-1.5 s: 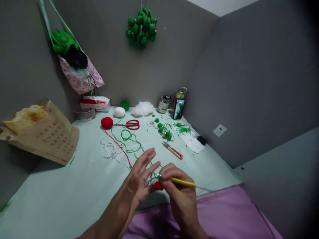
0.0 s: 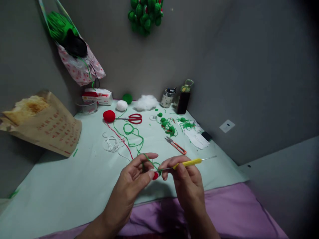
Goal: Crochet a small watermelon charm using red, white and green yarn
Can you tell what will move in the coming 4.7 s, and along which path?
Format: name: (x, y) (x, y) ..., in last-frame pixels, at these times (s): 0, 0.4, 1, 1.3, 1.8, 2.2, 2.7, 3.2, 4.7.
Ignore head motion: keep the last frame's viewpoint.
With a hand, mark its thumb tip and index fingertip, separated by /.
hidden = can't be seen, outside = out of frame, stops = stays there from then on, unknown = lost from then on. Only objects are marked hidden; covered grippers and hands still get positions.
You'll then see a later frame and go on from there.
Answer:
yellow-handled crochet hook: (188, 163) (198, 188) (194, 172) (173, 203) (188, 163) (195, 170) (181, 201) (172, 200) (182, 195)
red, white and green crochet charm: (156, 175) (153, 171) (157, 173) (154, 171) (159, 170) (155, 171) (152, 168) (150, 168) (154, 173)
left hand: (155, 167)/(156, 156) (158, 168)/(155, 157) (157, 166)/(154, 149) (159, 166)/(157, 150) (159, 167)/(159, 156) (157, 168)/(155, 155) (159, 166)/(157, 151) (158, 164)/(158, 151) (156, 167)/(155, 153)
right hand: (179, 162)/(170, 166) (174, 178)/(164, 177) (175, 169)/(166, 171) (162, 178)/(157, 170) (174, 162)/(167, 163) (178, 168)/(169, 169) (168, 177)/(159, 171) (164, 176)/(157, 170) (166, 177)/(156, 172)

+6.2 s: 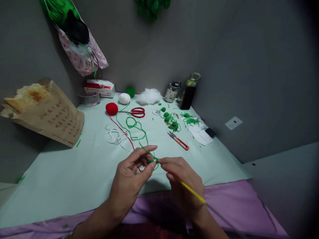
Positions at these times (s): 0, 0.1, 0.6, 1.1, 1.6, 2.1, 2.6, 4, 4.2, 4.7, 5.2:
yellow-handled crochet hook: (191, 191) (175, 197) (184, 171) (188, 160) (194, 159) (192, 169) (187, 173) (171, 196) (195, 167) (193, 156) (186, 173)
left hand: (159, 162)/(156, 148) (160, 162)/(156, 144) (160, 159)/(157, 143) (158, 156)/(159, 146) (157, 158)/(158, 148) (156, 157)/(157, 145) (157, 156)/(158, 147) (160, 158)/(157, 143) (156, 157)/(156, 144) (163, 164)/(162, 146) (163, 159)/(160, 145)
right hand: (168, 173)/(158, 169) (162, 173)/(153, 168) (163, 164)/(156, 160) (170, 156)/(164, 157) (177, 159)/(168, 159) (172, 162)/(163, 159) (170, 164)/(162, 160) (161, 171)/(153, 165) (176, 163)/(167, 162) (179, 156)/(172, 159) (165, 166)/(160, 161)

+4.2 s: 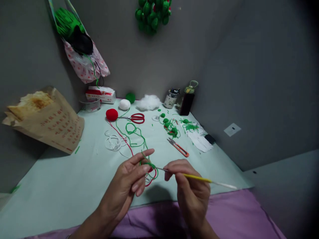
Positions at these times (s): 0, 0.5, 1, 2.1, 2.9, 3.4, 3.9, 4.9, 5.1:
yellow-handled crochet hook: (194, 177) (192, 166) (185, 183) (191, 182) (173, 197) (203, 170) (188, 188) (178, 192) (200, 173)
red, white and green crochet charm: (151, 168) (154, 174) (155, 174) (157, 175) (157, 177) (157, 174) (159, 177) (161, 179) (158, 176)
left hand: (155, 166)/(155, 152) (162, 173)/(161, 154) (162, 168)/(159, 153) (162, 166)/(160, 152) (163, 164)/(161, 152) (163, 165)/(162, 153) (164, 163)/(162, 153) stops
right hand: (175, 172)/(166, 172) (178, 165)/(172, 168) (165, 175)/(159, 170) (173, 171)/(166, 167) (165, 174)/(159, 168) (179, 166)/(173, 165) (173, 171)/(166, 167) (166, 173)/(160, 166) (178, 167)/(172, 165)

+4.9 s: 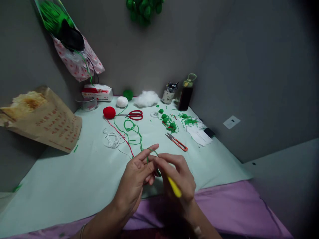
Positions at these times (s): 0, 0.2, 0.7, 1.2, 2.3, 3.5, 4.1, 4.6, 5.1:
yellow-handled crochet hook: (173, 185) (196, 165) (189, 168) (200, 154) (191, 198) (187, 175) (188, 175) (186, 170) (188, 169)
red, white and green crochet charm: (158, 173) (154, 171) (157, 179) (153, 171) (157, 168) (159, 169) (159, 171) (158, 170) (161, 167)
left hand: (162, 157)/(159, 145) (161, 158)/(161, 146) (165, 166)/(163, 150) (156, 155)/(154, 147) (157, 160)/(154, 146) (158, 166)/(157, 151) (157, 171)/(157, 155) (158, 168)/(157, 156) (158, 165)/(157, 157)
right hand: (162, 167)/(155, 161) (174, 161)/(167, 159) (169, 160)/(163, 158) (187, 151)/(180, 154) (169, 180)/(161, 175) (166, 170)/(163, 170) (166, 171)/(162, 170) (168, 168)/(165, 169) (173, 166)/(168, 167)

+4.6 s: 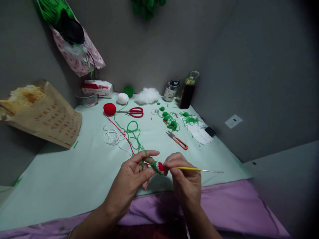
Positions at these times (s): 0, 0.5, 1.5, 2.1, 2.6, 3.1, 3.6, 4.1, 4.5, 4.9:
yellow-handled crochet hook: (187, 169) (190, 167) (190, 164) (176, 165) (184, 157) (187, 159) (186, 158) (182, 162) stops
red, white and green crochet charm: (159, 167) (162, 165) (161, 163) (158, 172) (176, 166) (174, 165) (170, 160) (165, 161) stops
left hand: (159, 166)/(158, 153) (159, 163)/(158, 154) (161, 165)/(160, 154) (165, 175)/(158, 146) (151, 167)/(152, 152) (151, 138)/(152, 159) (161, 169)/(154, 179) (167, 166)/(158, 143) (167, 163)/(152, 140) (168, 165)/(154, 141)
right hand: (169, 166)/(166, 167) (174, 164)/(170, 165) (174, 161)/(170, 162) (166, 168)/(161, 169) (179, 158)/(177, 164) (181, 157)/(176, 161) (178, 156)/(173, 157) (174, 157)/(170, 157) (173, 159)/(169, 159) (173, 159)/(169, 159)

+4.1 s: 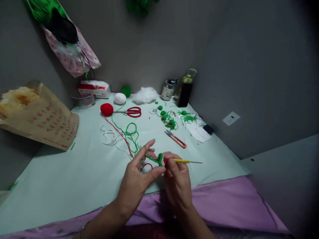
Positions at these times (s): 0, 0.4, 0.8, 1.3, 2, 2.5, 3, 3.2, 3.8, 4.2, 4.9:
yellow-handled crochet hook: (179, 161) (180, 162) (180, 161) (191, 155) (191, 168) (180, 164) (92, 141) (95, 136) (136, 128) (153, 123) (153, 130)
red, white and green crochet charm: (161, 160) (161, 160) (161, 161) (160, 163) (159, 166) (159, 167) (105, 147) (106, 142) (133, 136) (138, 128) (143, 130)
orange thread snips: (176, 139) (176, 139) (176, 139) (176, 139) (176, 139) (176, 139) (175, 138) (175, 133) (146, 141) (156, 133) hidden
green yarn strand: (132, 135) (132, 135) (132, 135) (133, 137) (134, 138) (134, 140) (131, 140) (130, 138) (135, 146) (135, 142) (134, 143)
left hand: (164, 165)/(155, 143) (163, 162)/(149, 139) (165, 164)/(152, 141) (162, 167)/(162, 152) (165, 164)/(163, 165) (164, 159)/(159, 162) (104, 135)/(103, 140) (104, 131)/(104, 136) (135, 124)/(135, 129) (143, 117)/(139, 122) (147, 126)/(144, 124)
right hand: (170, 157)/(166, 156) (169, 159)/(166, 158) (170, 158)/(165, 159) (184, 153)/(179, 157) (172, 161)/(166, 160) (163, 161)/(160, 161) (174, 143)/(174, 138) (176, 137)/(174, 139) (141, 141)/(139, 144) (152, 131)/(149, 115) (144, 131)/(145, 129)

